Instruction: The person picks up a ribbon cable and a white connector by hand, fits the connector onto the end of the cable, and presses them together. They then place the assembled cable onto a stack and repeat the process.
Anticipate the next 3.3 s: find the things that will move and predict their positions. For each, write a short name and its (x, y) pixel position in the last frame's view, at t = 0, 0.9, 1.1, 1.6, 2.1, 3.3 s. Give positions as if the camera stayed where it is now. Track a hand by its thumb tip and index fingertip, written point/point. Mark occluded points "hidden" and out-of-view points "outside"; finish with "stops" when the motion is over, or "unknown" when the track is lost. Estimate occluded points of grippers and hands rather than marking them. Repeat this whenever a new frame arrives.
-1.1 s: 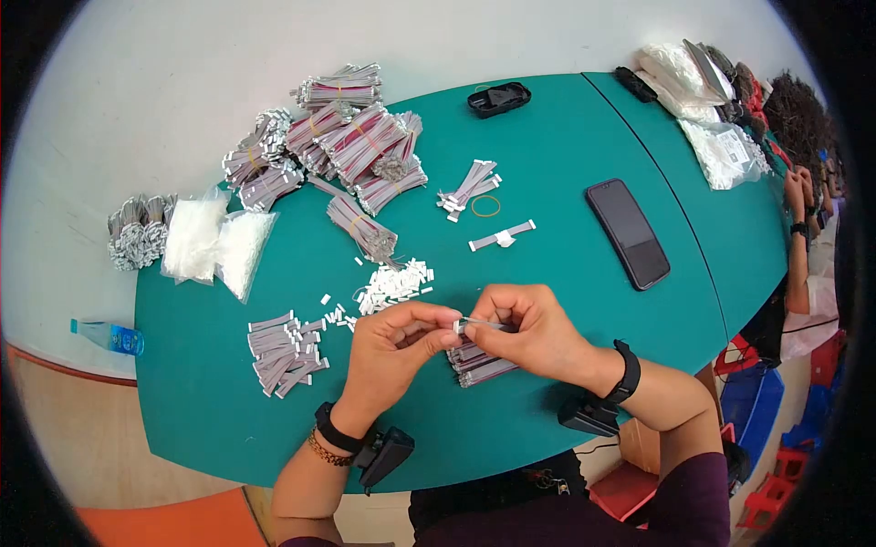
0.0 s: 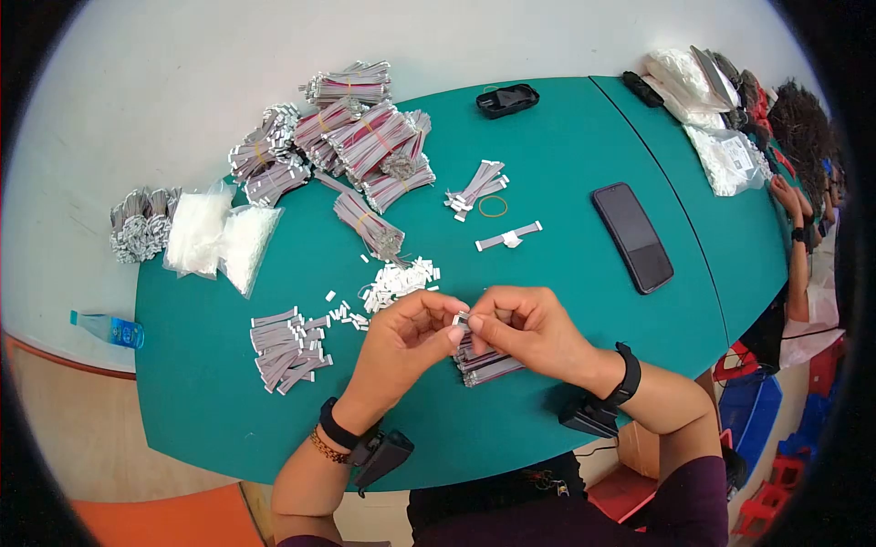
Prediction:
left hand: (463, 328)/(462, 314) (454, 315)/(460, 326) (453, 319)/(457, 332) (453, 322)/(455, 337) (455, 322)/(459, 338) (461, 322)/(455, 331)

